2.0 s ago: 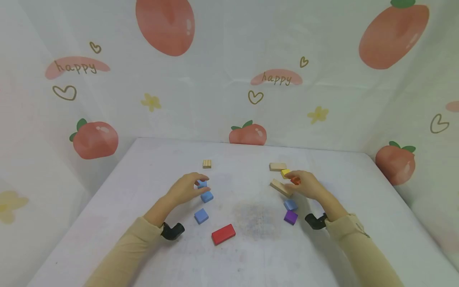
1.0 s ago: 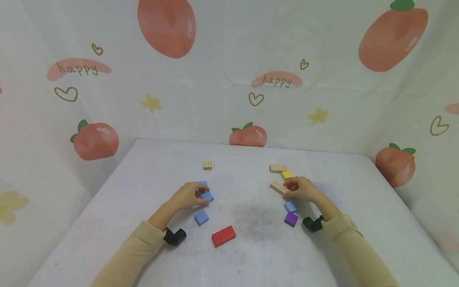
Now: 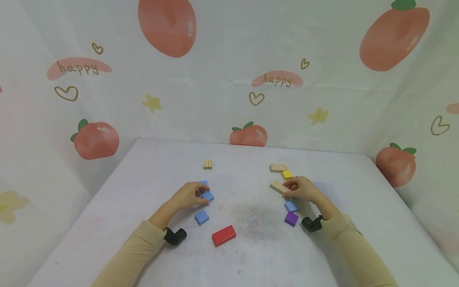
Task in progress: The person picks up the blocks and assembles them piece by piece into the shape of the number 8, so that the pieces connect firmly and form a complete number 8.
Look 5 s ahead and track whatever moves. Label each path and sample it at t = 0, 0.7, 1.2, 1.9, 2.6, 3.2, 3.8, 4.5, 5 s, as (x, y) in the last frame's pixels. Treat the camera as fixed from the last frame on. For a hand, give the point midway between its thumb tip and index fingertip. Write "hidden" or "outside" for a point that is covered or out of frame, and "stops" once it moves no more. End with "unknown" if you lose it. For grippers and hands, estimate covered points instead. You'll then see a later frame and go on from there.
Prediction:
long natural wooden block: (281, 188) (278, 187) (269, 188) (259, 190) (251, 193) stops
right hand: (282, 192) (280, 190) (272, 191) (262, 193) (253, 195) (249, 194) (250, 193) (254, 193) (254, 193)

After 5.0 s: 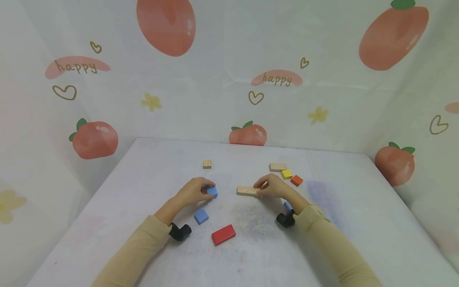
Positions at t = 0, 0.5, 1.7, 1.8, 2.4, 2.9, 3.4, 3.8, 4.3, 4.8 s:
blue square block: (212, 192) (218, 185) (229, 184) (230, 184) stops
left hand: (211, 193) (218, 187) (229, 185) (230, 184) (231, 185) (233, 184) (233, 184) (232, 182) (223, 181) (212, 196)

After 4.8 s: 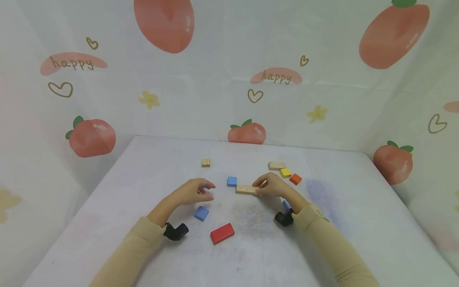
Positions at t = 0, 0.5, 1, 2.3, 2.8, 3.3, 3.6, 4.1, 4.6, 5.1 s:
blue square block: (202, 213) (202, 213) (202, 213) (216, 205) (224, 200) (230, 197) stops
left hand: (211, 195) (199, 214) (197, 216) (211, 206) (220, 202) (226, 199) stops

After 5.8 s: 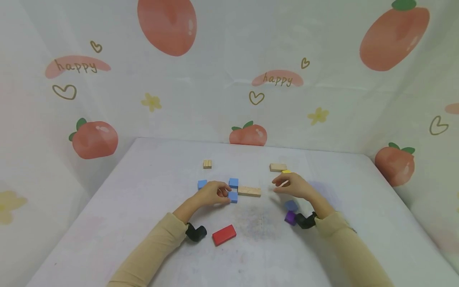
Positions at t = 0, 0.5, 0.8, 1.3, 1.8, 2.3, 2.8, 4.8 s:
blue square block: (291, 206) (291, 206) (291, 206) (291, 205) (290, 205) (287, 200) (282, 194) (264, 185)
right hand: (273, 188) (289, 199) (293, 204) (293, 208) (293, 208) (290, 203) (284, 197) (266, 187)

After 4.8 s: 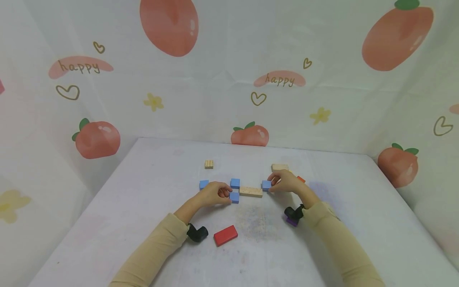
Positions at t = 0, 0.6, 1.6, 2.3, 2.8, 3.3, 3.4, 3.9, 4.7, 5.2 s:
right hand: (268, 187) (267, 188) (267, 189) (268, 188) (274, 190) (284, 197) (287, 199) (294, 212) (293, 220) (292, 221)

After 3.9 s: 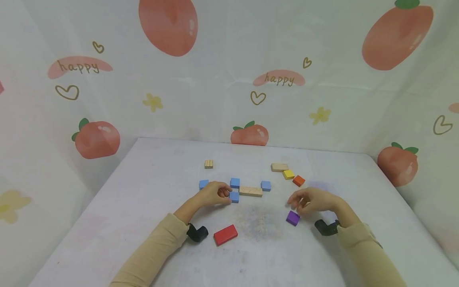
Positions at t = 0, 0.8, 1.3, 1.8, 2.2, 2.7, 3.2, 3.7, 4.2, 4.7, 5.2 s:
purple square block: (293, 218) (293, 218) (291, 218) (290, 217) (289, 215) (284, 210) (278, 206) (274, 202) (272, 202) (268, 201) (267, 200)
right hand: (294, 211) (293, 219) (292, 220) (292, 219) (290, 217) (286, 212) (280, 208) (275, 205) (273, 204) (270, 203) (268, 203)

